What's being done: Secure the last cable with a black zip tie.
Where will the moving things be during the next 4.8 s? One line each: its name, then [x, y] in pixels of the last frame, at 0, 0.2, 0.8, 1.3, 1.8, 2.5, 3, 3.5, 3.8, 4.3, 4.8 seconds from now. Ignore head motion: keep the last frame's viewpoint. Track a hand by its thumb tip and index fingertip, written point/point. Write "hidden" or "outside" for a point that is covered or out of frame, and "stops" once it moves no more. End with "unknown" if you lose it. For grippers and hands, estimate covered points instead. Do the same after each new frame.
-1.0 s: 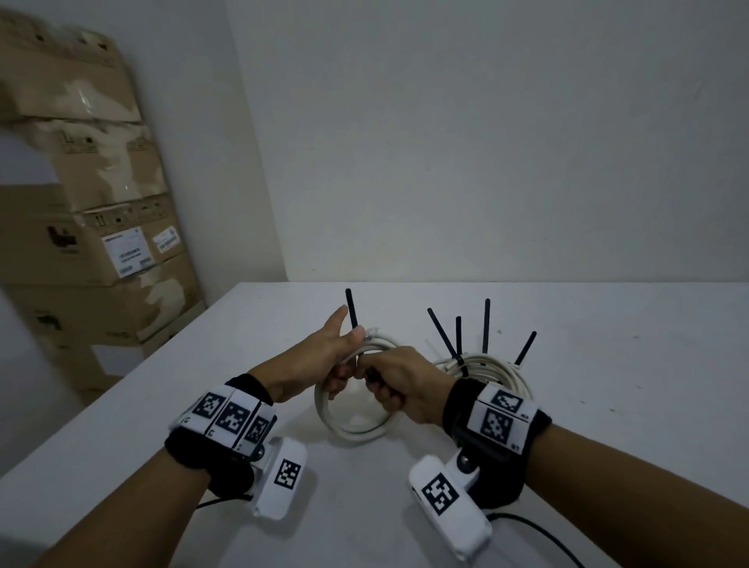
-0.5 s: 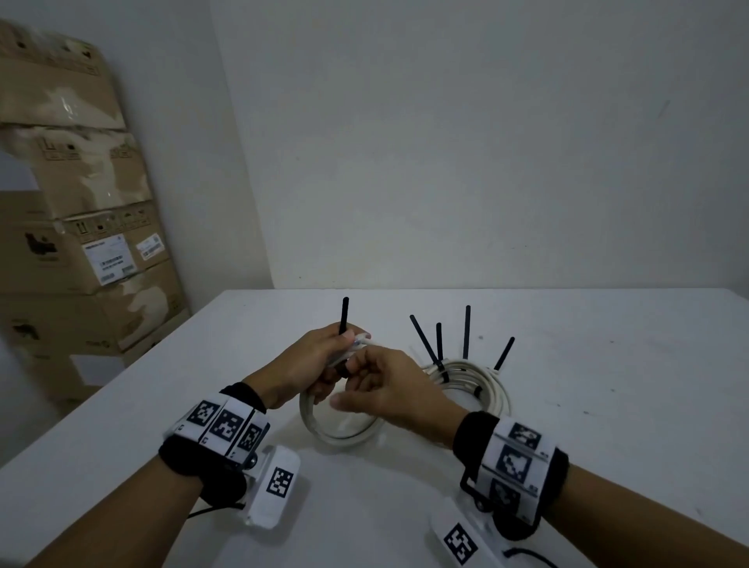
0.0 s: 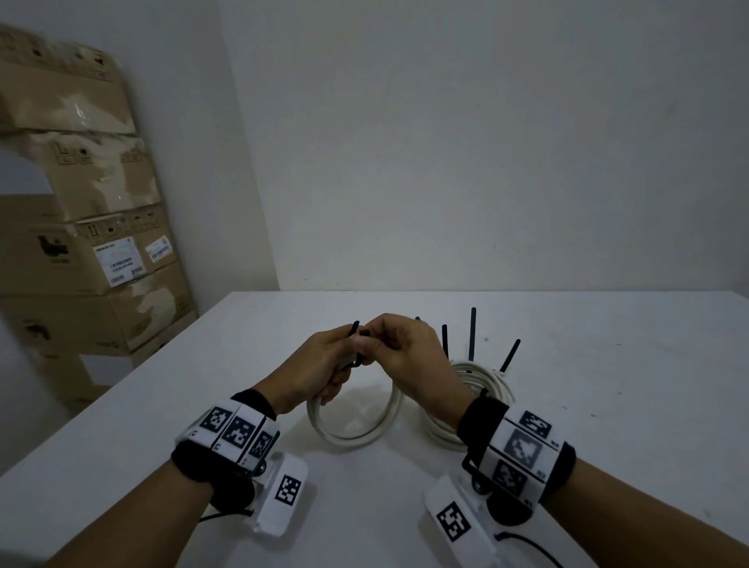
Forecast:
coiled white cable: [355, 397] [351, 397] [354, 398] [356, 399] [364, 399] [357, 395] [374, 396] [370, 397] [378, 401] [374, 394] [381, 404]
black zip tie: [357, 341] [356, 345] [359, 342] [368, 355] [372, 353] [354, 342] [377, 333] [366, 341] [382, 342] [366, 339] [382, 343]
left hand: [359, 330]/[368, 355] [352, 332]/[368, 345] [358, 330]/[364, 354] [366, 331]/[373, 357] [375, 343]/[381, 333] [353, 320]/[349, 356] [369, 346]/[374, 348] [350, 344]/[359, 349] [373, 344]/[378, 354] [353, 339]/[359, 351] [369, 338]/[374, 356]
right hand: [356, 337]/[359, 344] [363, 331]/[352, 335] [359, 321]/[345, 316] [361, 326]/[352, 322] [358, 320]/[364, 327] [349, 309]/[354, 317] [373, 286]/[379, 298] [354, 304]/[361, 314] [364, 289]/[371, 297] [362, 302]/[366, 307] [375, 301]/[373, 298]

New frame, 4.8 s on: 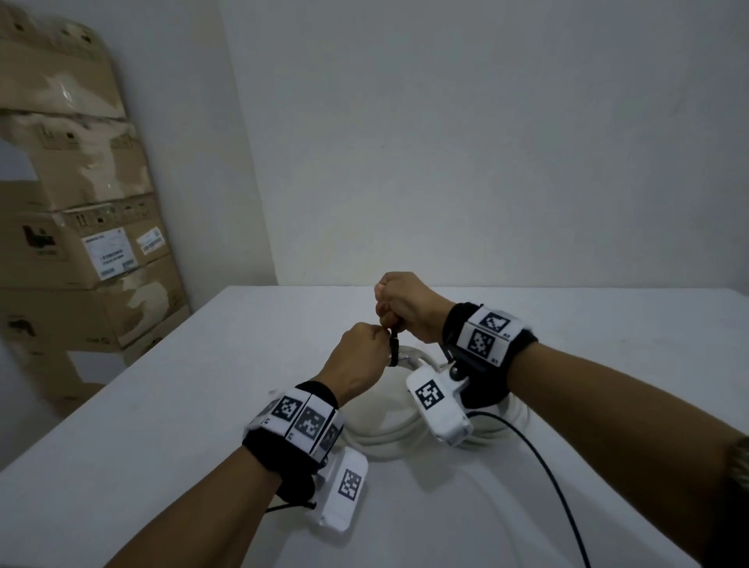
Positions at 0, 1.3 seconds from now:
coiled white cable: [392, 402] [479, 378]
black zip tie: [394, 340] [454, 343]
left hand: [380, 334]/[384, 353] [447, 362]/[444, 367]
right hand: [386, 296]/[385, 293] [516, 359]/[503, 359]

